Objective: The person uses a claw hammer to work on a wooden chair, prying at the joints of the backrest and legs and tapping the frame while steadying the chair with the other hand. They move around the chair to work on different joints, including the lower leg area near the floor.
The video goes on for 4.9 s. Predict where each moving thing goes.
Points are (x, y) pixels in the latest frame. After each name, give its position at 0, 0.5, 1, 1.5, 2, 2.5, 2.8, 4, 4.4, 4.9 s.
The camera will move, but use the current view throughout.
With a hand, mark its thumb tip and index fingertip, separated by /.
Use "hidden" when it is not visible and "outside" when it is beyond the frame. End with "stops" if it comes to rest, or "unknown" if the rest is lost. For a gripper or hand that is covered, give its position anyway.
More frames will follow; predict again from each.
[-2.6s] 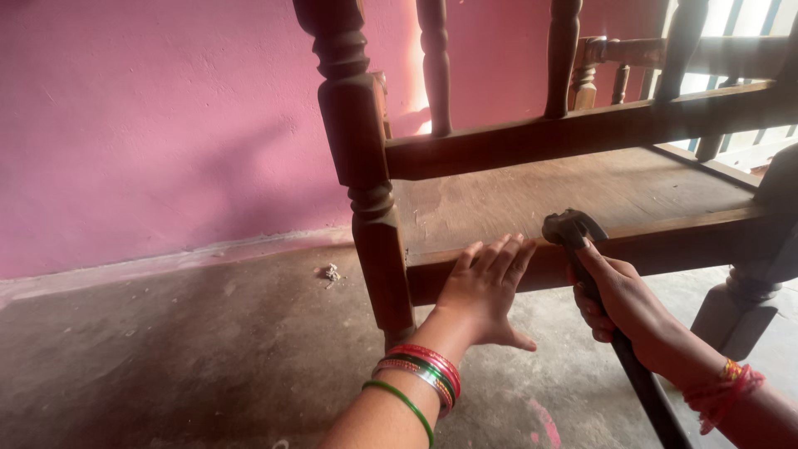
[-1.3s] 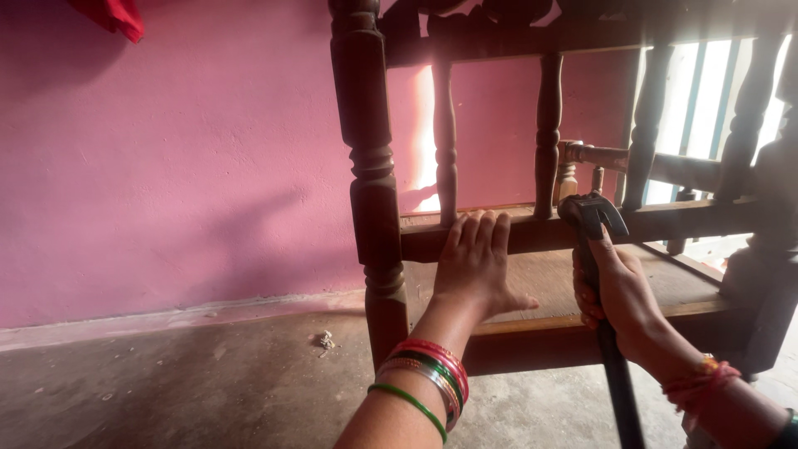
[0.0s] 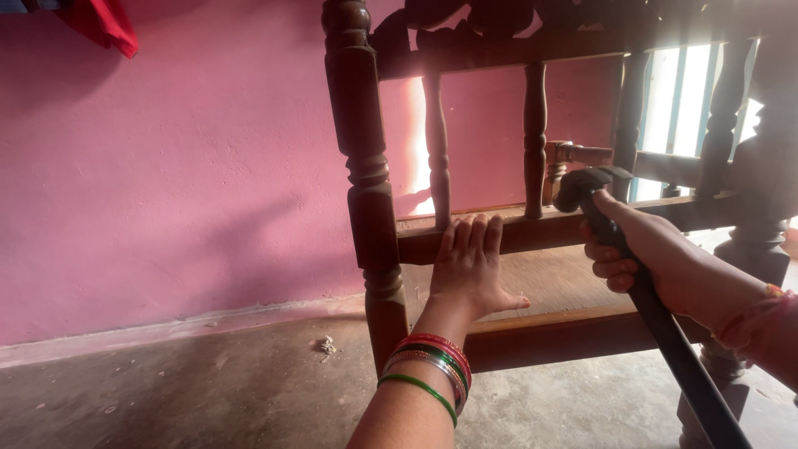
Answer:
black claw hammer: (645, 297) (628, 299) (616, 294) (607, 299) (599, 304) (607, 301) stops
left hand: (529, 307)/(493, 214) (528, 306)/(495, 213) (526, 316)/(514, 211) stops
right hand: (597, 192)/(590, 238) (594, 194)/(586, 238) (615, 199)/(606, 223) (609, 203)/(601, 227) (600, 204)/(592, 231) (618, 202)/(605, 225) (616, 199)/(600, 228) (608, 200)/(593, 224) (617, 202)/(600, 224) (609, 203)/(597, 226)

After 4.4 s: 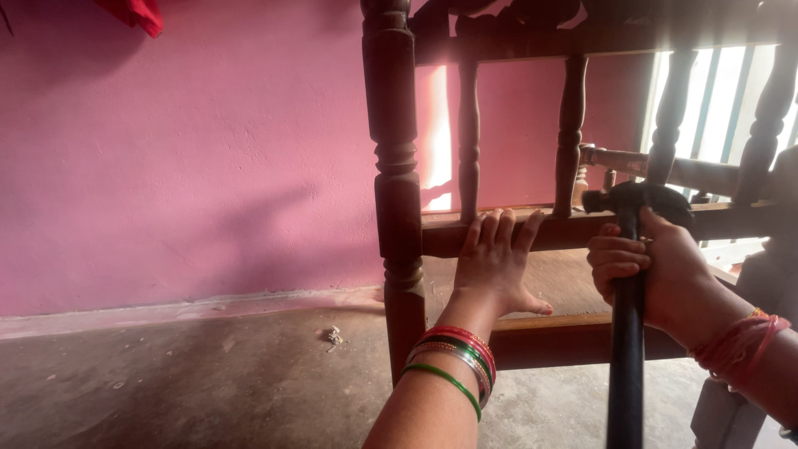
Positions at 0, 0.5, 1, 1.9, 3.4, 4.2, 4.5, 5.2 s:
black claw hammer: (627, 308) (629, 306) (632, 302) (667, 294) (678, 308) (708, 299) (719, 304) (717, 298)
left hand: (548, 319)/(537, 209) (550, 318)/(538, 209) (548, 319)/(536, 209) (548, 316)/(536, 208) (549, 310)/(538, 202) (582, 298)/(547, 211) stops
right hand: (644, 208)/(626, 229) (636, 209)/(623, 232) (645, 204)/(628, 230) (637, 183)/(626, 229) (632, 198)/(624, 245) (655, 183)/(646, 231) (673, 191)/(660, 235) (678, 192)/(663, 235)

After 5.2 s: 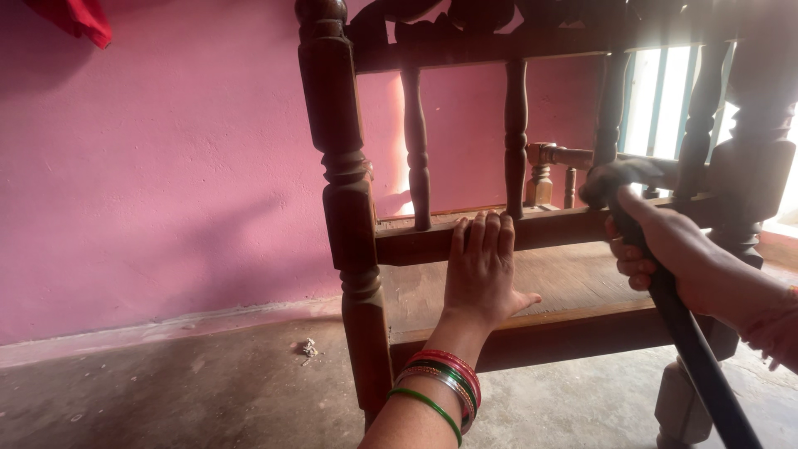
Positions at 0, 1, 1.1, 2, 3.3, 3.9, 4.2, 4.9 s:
black claw hammer: (666, 293) (644, 299) (640, 302) (634, 303) (641, 297) (644, 296) (650, 294) (645, 299)
left hand: (541, 303)/(504, 216) (504, 276)/(532, 207) (498, 278)/(528, 210) (497, 286)/(529, 210) (532, 285)/(521, 205) (582, 321)/(556, 207) (583, 324)/(552, 208) (589, 324)/(553, 204)
right hand: (625, 191)/(614, 233) (668, 195)/(647, 221) (668, 195)/(652, 220) (661, 199)/(643, 225) (675, 198)/(661, 219) (675, 201)/(659, 221) (668, 196)/(655, 221) (682, 207)/(664, 227)

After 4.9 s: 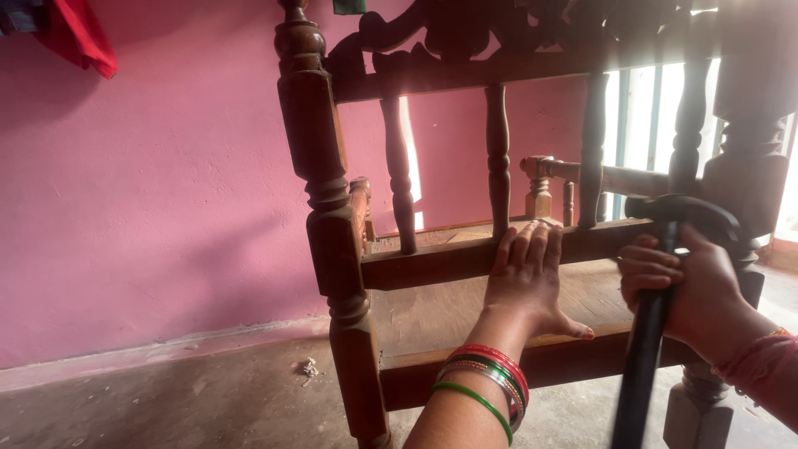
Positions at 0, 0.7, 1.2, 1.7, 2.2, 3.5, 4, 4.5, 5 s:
black claw hammer: (650, 318) (669, 314) (647, 313) (624, 251) (639, 224) (602, 143) (568, 132) (531, 123) (536, 123)
left hand: (592, 344)/(552, 221) (588, 344)/(551, 224) (588, 345)/(552, 223) (593, 354)/(549, 235) (579, 295)/(558, 241) (502, 109)/outside (491, 106)/outside (488, 131)/outside (481, 139)/(432, 3)
right hand: (685, 223)/(666, 244) (667, 218)/(652, 248) (679, 219)/(658, 244) (650, 136)/(619, 198) (647, 104)/(619, 163) (594, 7)/(570, 78) outside/(525, 57) outside/(500, 66) outside/(491, 67)

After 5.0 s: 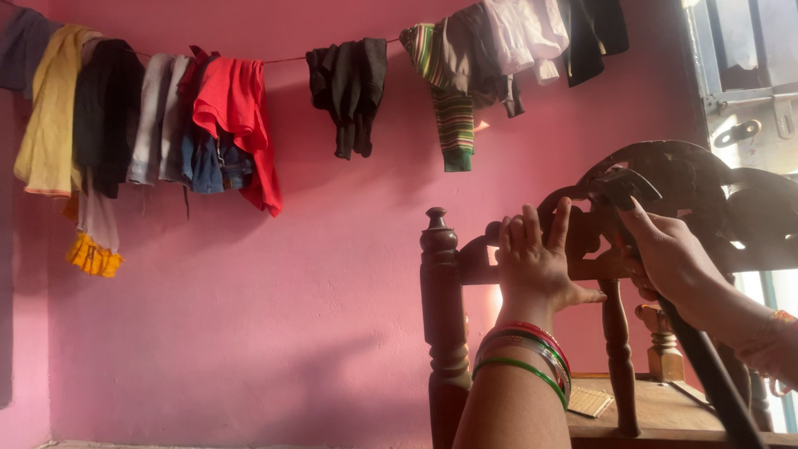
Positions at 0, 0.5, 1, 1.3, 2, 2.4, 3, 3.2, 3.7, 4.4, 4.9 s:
black claw hammer: (668, 303) (685, 311) (675, 375) (671, 373) (674, 366) (674, 368) (667, 370) (659, 370) (670, 370) stops
right hand: (628, 196)/(618, 250) (668, 206)/(656, 256) (657, 297)/(640, 341) (667, 293)/(644, 336) (669, 280)/(646, 329) (672, 280)/(650, 324) (666, 281)/(643, 324) (645, 282)/(633, 329) (667, 281)/(645, 325) stops

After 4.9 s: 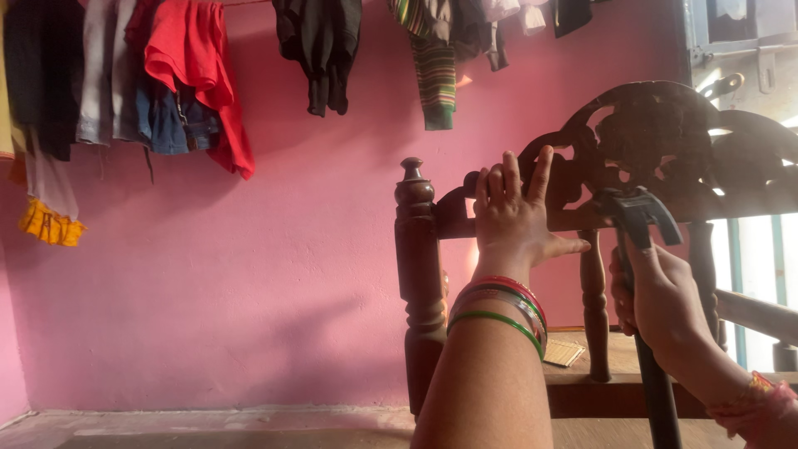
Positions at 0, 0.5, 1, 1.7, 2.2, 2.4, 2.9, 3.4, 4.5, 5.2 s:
black claw hammer: (640, 314) (635, 321) (637, 326) (719, 314) (716, 319) (721, 320) stops
left hand: (586, 253)/(544, 145) (586, 252)/(545, 146) (587, 252)/(543, 148) (640, 216)/(565, 123) (650, 208)/(574, 115) (651, 209)/(574, 116) (647, 222)/(576, 116) stops
right hand: (638, 227)/(617, 272) (622, 230)/(610, 277) (639, 233)/(616, 276) (743, 222)/(709, 265) (722, 236)/(692, 278) (729, 231)/(705, 272) (726, 232)/(697, 275) (733, 231)/(709, 274) (728, 228)/(704, 275) (744, 226)/(711, 267)

